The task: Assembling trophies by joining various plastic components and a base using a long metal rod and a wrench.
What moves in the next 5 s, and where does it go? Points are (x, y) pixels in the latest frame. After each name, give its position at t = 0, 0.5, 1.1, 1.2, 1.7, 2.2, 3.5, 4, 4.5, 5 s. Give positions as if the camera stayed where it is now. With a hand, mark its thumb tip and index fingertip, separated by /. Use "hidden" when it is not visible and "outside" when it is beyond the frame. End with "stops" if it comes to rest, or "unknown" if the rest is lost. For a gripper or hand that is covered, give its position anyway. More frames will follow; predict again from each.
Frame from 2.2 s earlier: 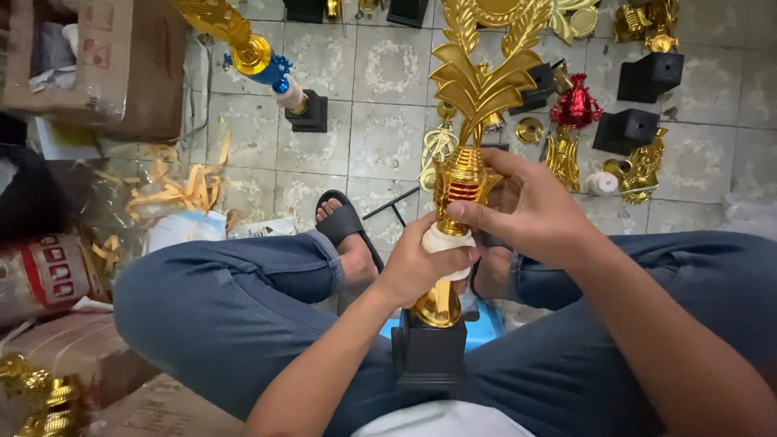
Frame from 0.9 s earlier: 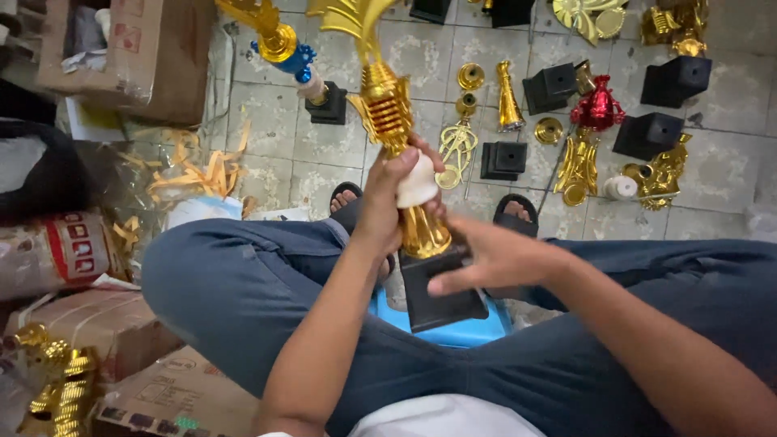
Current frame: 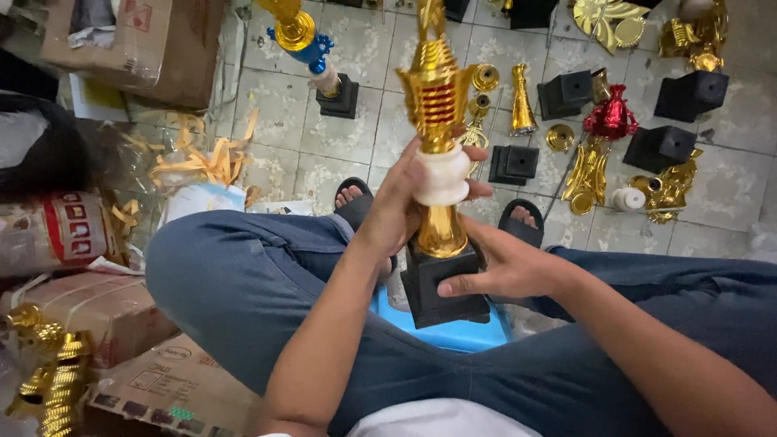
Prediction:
gold trophy with red stripes and white collar: (438, 140) (441, 133) (438, 131) (425, 128) (493, 91) (427, 109) (486, 130) (520, 136) (503, 152) (501, 154)
left hand: (417, 160)/(462, 127) (466, 193)/(443, 138) (468, 192)/(443, 131) (474, 191)/(441, 130) (505, 251)/(469, 156) (497, 221)/(464, 165) (491, 223)/(465, 154) (520, 246)/(500, 180) (508, 195)/(497, 187) (510, 198)/(495, 184)
right hand: (436, 292)/(419, 227) (437, 283)/(426, 201) (436, 287)/(426, 207) (440, 285)/(430, 204) (462, 245)/(459, 172) (481, 223)/(481, 139) (468, 211)/(472, 158) (517, 163)/(526, 106) (495, 161)/(488, 145) (491, 158)/(492, 147)

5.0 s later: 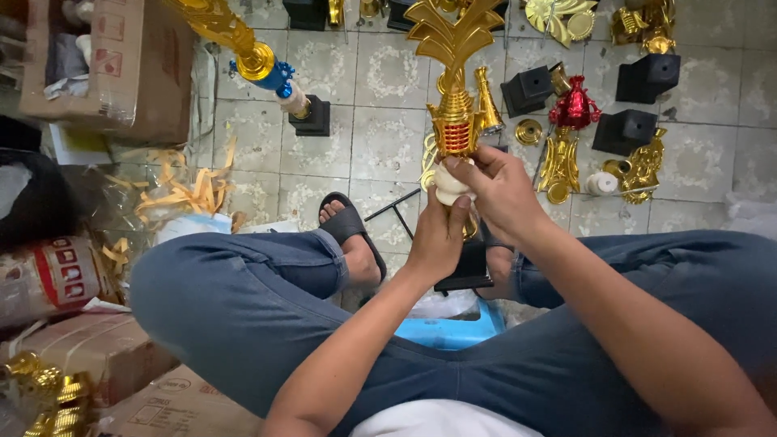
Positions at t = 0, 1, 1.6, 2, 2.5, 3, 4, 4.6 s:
gold trophy with red stripes and white collar: (455, 155) (460, 153) (469, 147) (469, 150) (465, 150) (462, 150) (476, 157) (475, 158)
left hand: (467, 195)/(457, 184) (481, 219)/(475, 202) (491, 221)/(470, 199) (482, 221)/(467, 196) (481, 217)/(468, 195) (489, 214)/(463, 194) (489, 220)/(470, 193) (489, 206)/(466, 186)
right hand: (445, 160)/(446, 149) (442, 155)/(443, 154) (459, 152)/(457, 138) (455, 152)/(452, 153) (447, 153)/(449, 154) (449, 159)/(447, 147) (451, 147)/(456, 143) (459, 142)/(464, 144)

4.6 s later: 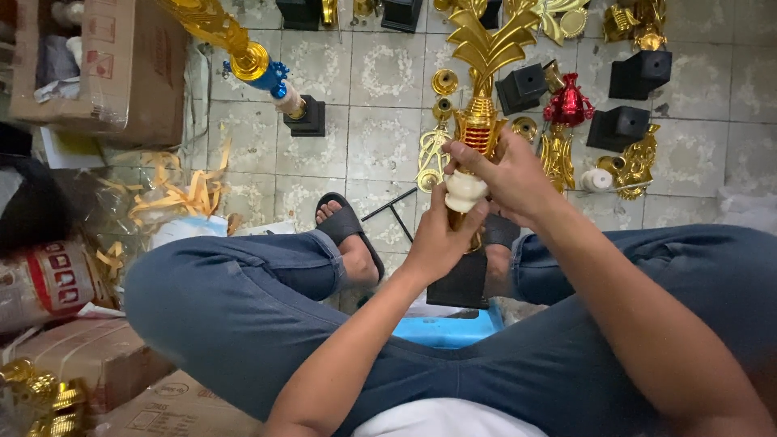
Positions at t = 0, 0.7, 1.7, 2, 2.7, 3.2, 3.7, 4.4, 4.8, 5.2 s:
gold trophy with red stripes and white collar: (472, 155) (467, 155) (450, 156) (450, 155) (458, 142) (343, 89) (351, 90) (357, 96) stops
left hand: (486, 203)/(463, 184) (473, 202)/(461, 193) (462, 191)/(449, 181) (464, 189)/(448, 183) (422, 227)/(388, 159) (136, 14)/outside outside outside outside outside
right hand: (456, 139)/(461, 142) (452, 137)/(443, 136) (450, 166)/(436, 144) (450, 157)/(434, 142) (443, 166)/(455, 123) (333, 107)/(340, 92) (343, 106)/(351, 94) (347, 105)/(352, 90) (348, 107)/(353, 86) (348, 107)/(354, 94)

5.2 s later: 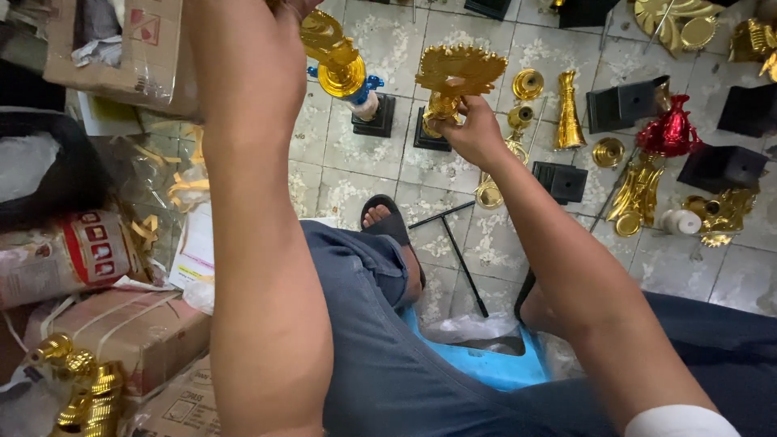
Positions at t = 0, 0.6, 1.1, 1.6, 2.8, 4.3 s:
gold trophy with blue section: (352, 85) (356, 86) (355, 83) (351, 84) (354, 95) (431, 63)
black square trophy base: (560, 182) (560, 182) (560, 182) (560, 182) (560, 182) (588, 181)
left hand: outside outside outside (322, 4)/outside (304, 13)/(330, 33) (598, 42)/outside
right hand: (429, 121)/(437, 104) (430, 122)/(437, 101) (448, 139)/(459, 93) (437, 152)/(465, 108) (441, 151)/(460, 113) (600, 186)/(622, 164)

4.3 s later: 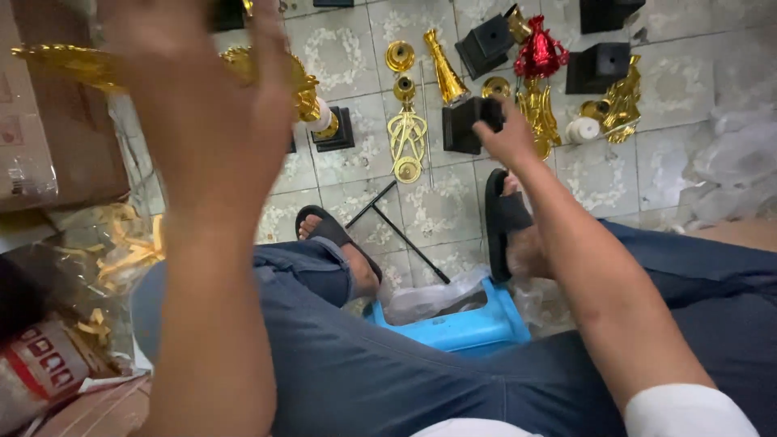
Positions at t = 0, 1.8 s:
right hand: (477, 125)/(491, 98) (415, 140)/(403, 123)

